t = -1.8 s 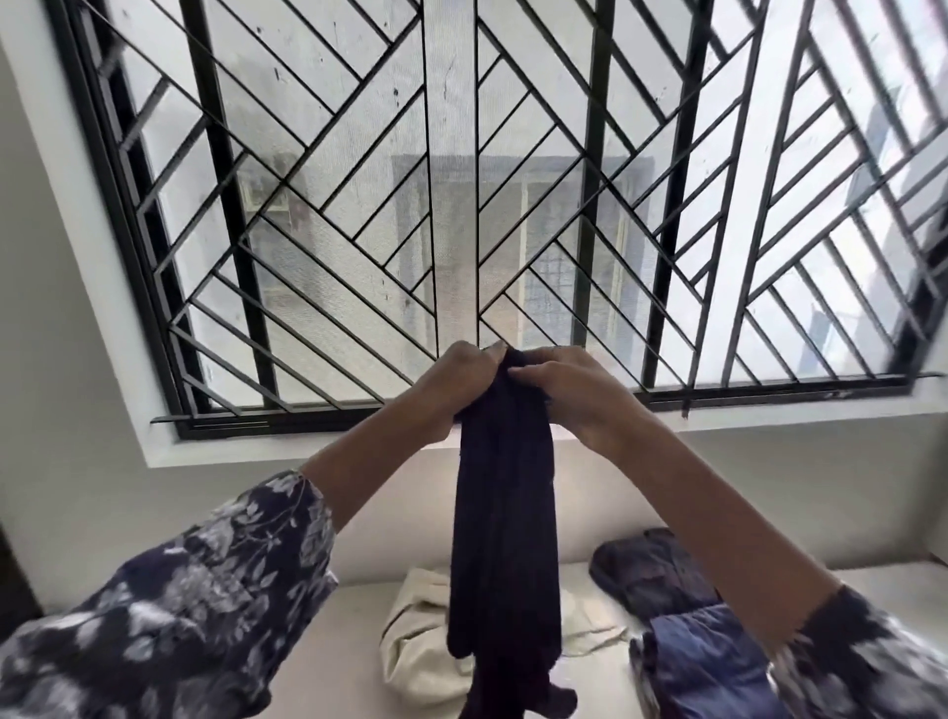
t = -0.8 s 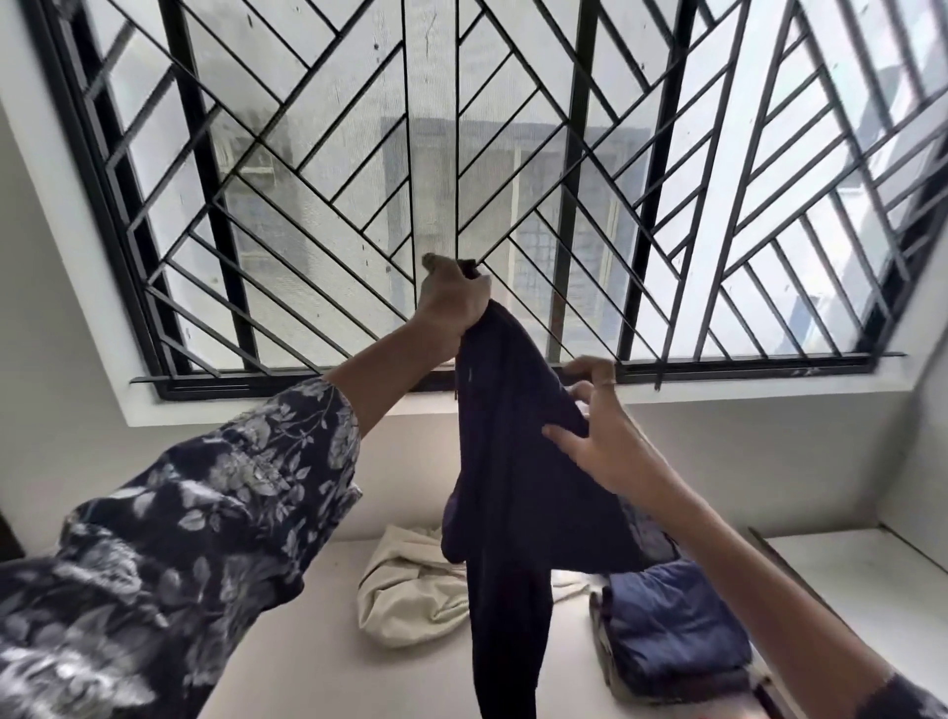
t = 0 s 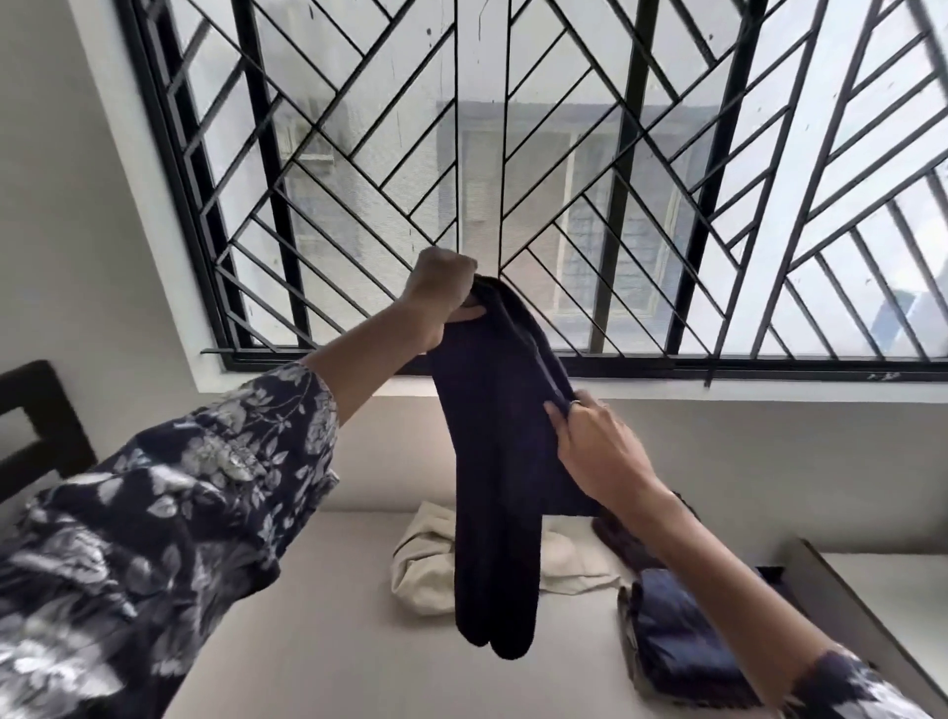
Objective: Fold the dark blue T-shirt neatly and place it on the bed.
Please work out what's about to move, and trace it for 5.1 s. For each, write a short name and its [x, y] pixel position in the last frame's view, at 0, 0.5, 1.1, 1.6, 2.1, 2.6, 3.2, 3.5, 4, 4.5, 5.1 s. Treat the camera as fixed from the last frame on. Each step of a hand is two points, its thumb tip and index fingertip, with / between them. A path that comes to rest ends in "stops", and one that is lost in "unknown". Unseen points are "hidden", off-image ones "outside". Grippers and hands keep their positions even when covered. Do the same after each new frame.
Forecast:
dark blue T-shirt: [504, 452] [460, 481] [407, 561] [319, 440] [336, 642] outside [352, 695] [355, 686] [361, 694] outside [361, 708]
left hand: [472, 270]/[485, 273] [366, 367]/[362, 367] [346, 456]/[340, 460] [265, 386]/[265, 387] outside outside outside [351, 714]/[347, 716] outside/[354, 706] [342, 717]/outside outside
right hand: [550, 401]/[564, 423] [566, 396]/[558, 398] [514, 473]/[512, 477] [433, 410]/[422, 405] [460, 648]/[440, 641] outside outside outside outside outside [367, 664]/[372, 647]

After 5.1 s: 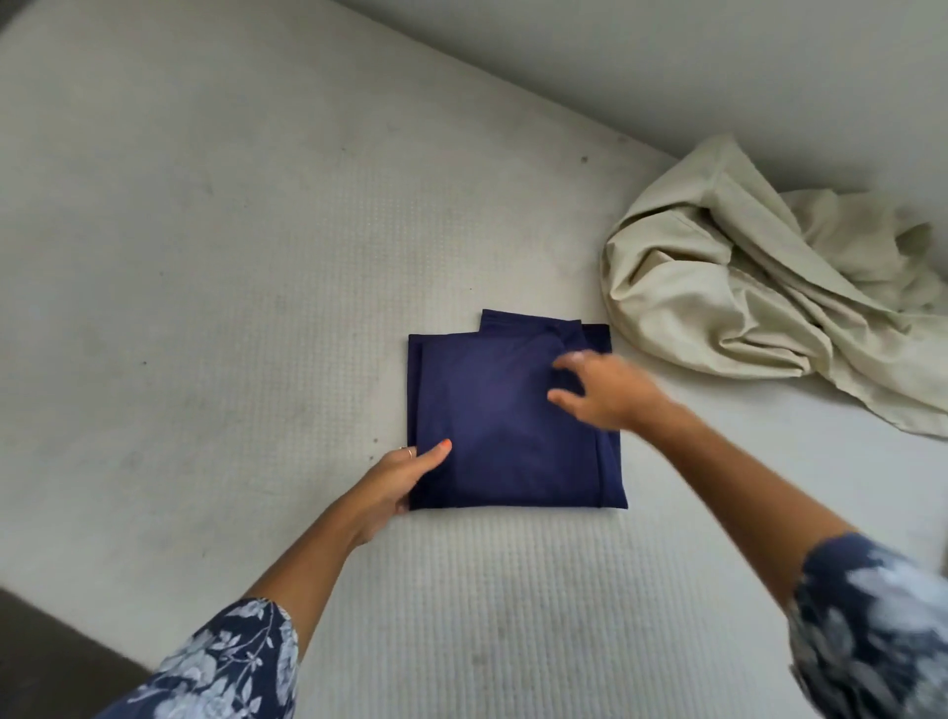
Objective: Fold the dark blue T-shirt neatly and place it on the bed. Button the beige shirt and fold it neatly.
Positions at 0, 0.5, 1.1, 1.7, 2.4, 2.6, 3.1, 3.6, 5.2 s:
dark blue T-shirt: [511, 415] [498, 413] [570, 531] outside outside outside outside stops
beige button-up shirt: [763, 279] [763, 279] [763, 279] [763, 279] [763, 279] [763, 279] [763, 279] [763, 279] [800, 308]
left hand: [455, 441]/[446, 450] [467, 433]/[426, 455] [543, 555]/[509, 491] outside/[866, 697] outside outside outside [840, 557]/[825, 491] [648, 258]/[668, 305]
right hand: [550, 395]/[557, 363] [550, 444]/[591, 450] [687, 576]/[668, 564] outside outside outside outside outside [701, 396]/[684, 362]

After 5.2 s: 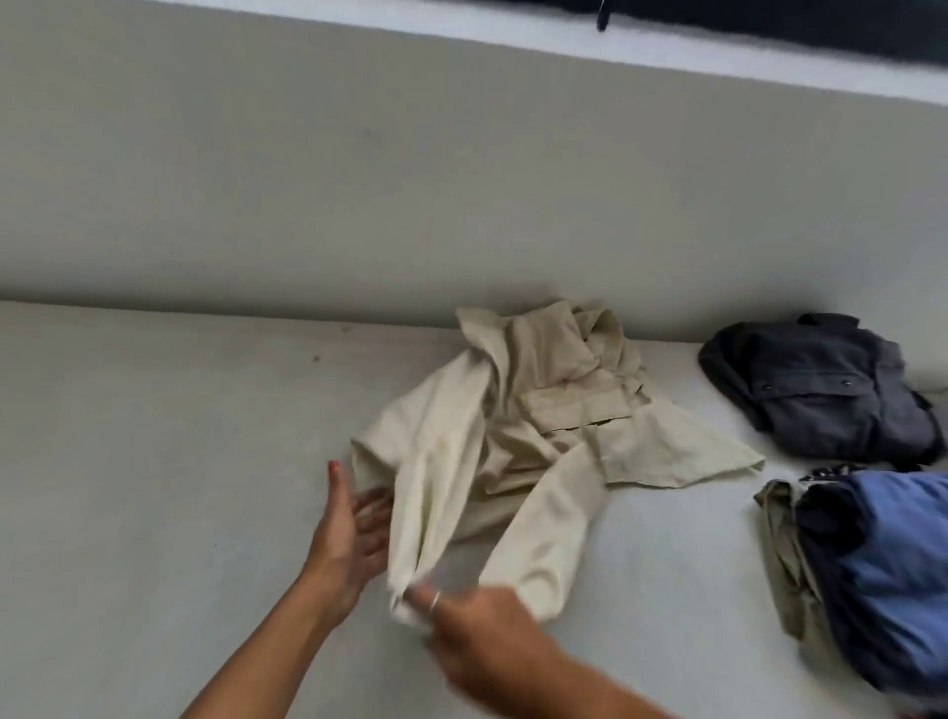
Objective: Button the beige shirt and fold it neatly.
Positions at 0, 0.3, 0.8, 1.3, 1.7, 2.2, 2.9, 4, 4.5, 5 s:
beige button-up shirt: [518, 437] [512, 513] [373, 555] hidden hidden hidden hidden hidden hidden hidden
left hand: [351, 461]/[401, 489] [397, 566]/[414, 562] unknown
right hand: [427, 603]/[412, 561] [371, 639]/[406, 592] outside/[681, 659] unknown

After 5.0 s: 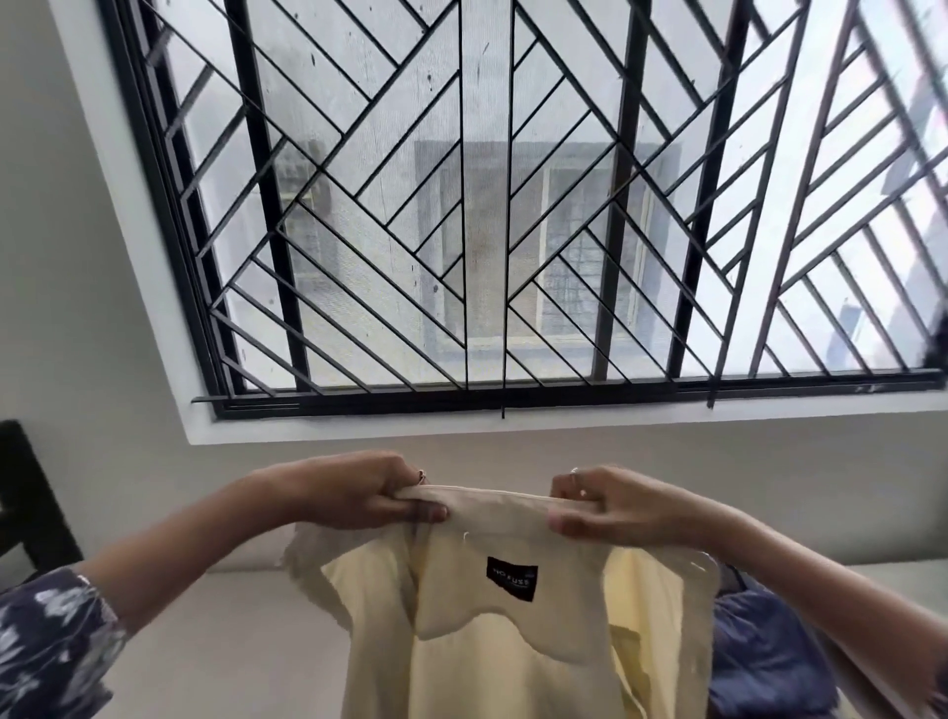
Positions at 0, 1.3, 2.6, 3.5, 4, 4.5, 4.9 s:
beige button-up shirt: [511, 630] [453, 566] [450, 568] [488, 647] outside outside outside
left hand: [448, 512]/[392, 515] [375, 357]/[381, 357] [372, 378]/[382, 382] [420, 388]/[400, 388] [438, 629]/[423, 640] [446, 601]/[433, 600] [463, 647]/[464, 642]
right hand: [541, 520]/[569, 528] [558, 375]/[558, 359] [551, 356]/[540, 356] [590, 386]/[602, 374] [504, 623]/[505, 621] [496, 590]/[501, 583] [489, 646]/[486, 638]

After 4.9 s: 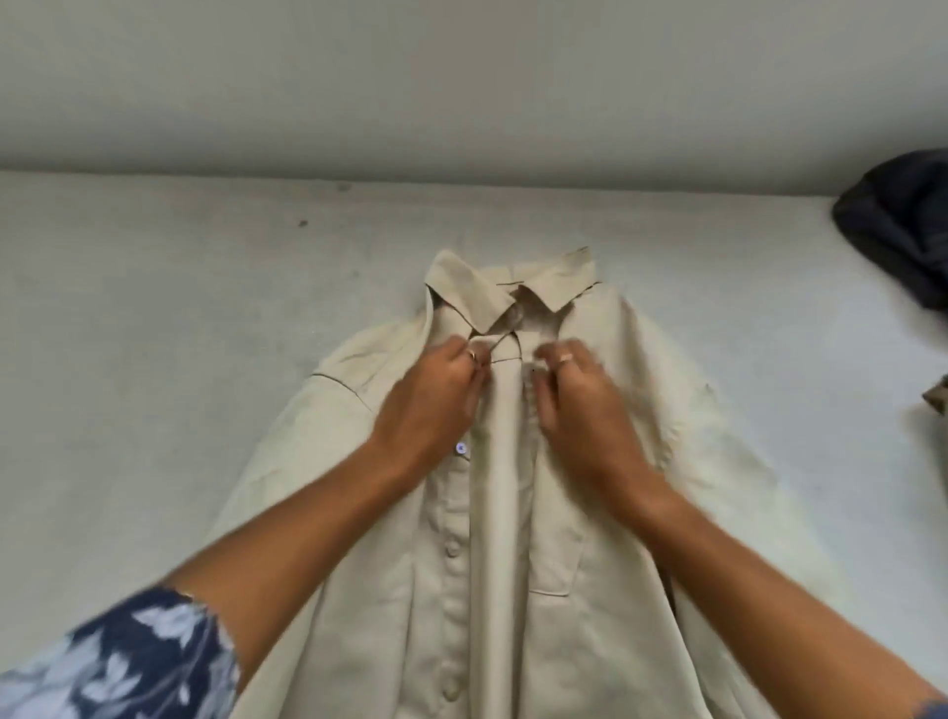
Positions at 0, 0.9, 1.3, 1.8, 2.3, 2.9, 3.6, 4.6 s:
beige button-up shirt: [504, 519] [511, 510] [508, 500] [496, 520] [461, 548] [444, 548] [451, 545] [463, 555]
left hand: [481, 369]/[484, 357] [507, 357]/[509, 353] [501, 394]/[500, 371] [507, 384]/[506, 363] [489, 389]/[495, 381] [478, 394]/[476, 390] [488, 371]/[491, 382] [514, 407]/[521, 359]
right hand: [545, 372]/[539, 355] [535, 355]/[535, 364] [512, 376]/[513, 375] [513, 381]/[519, 373] [499, 386]/[502, 386] [481, 393]/[476, 393] [483, 374]/[480, 384] [524, 459]/[529, 435]

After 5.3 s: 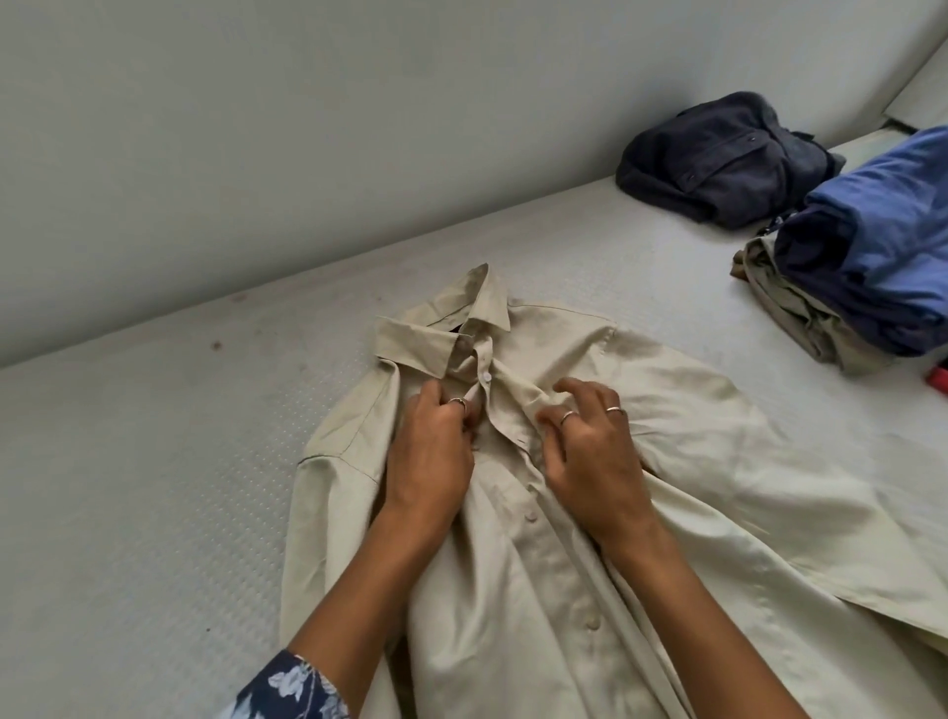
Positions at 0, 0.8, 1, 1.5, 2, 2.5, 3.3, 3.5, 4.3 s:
beige button-up shirt: [541, 534] [567, 566] [581, 616] [578, 616] [569, 599] [563, 583] [558, 574] [558, 572] [568, 568]
left hand: [464, 424]/[467, 418] [492, 451]/[489, 452] [500, 487]/[501, 485] [514, 478]/[518, 469] [514, 468]/[519, 458] [514, 464]/[519, 453] [509, 455]/[507, 448] [517, 463]/[504, 448] [486, 412]/[495, 388]
right hand: [550, 429]/[540, 419] [536, 424]/[540, 427] [511, 479]/[522, 501] [519, 478]/[527, 479] [522, 471]/[520, 467] [534, 447]/[521, 464] [503, 458]/[504, 457] [520, 454]/[520, 466] [597, 491]/[573, 490]

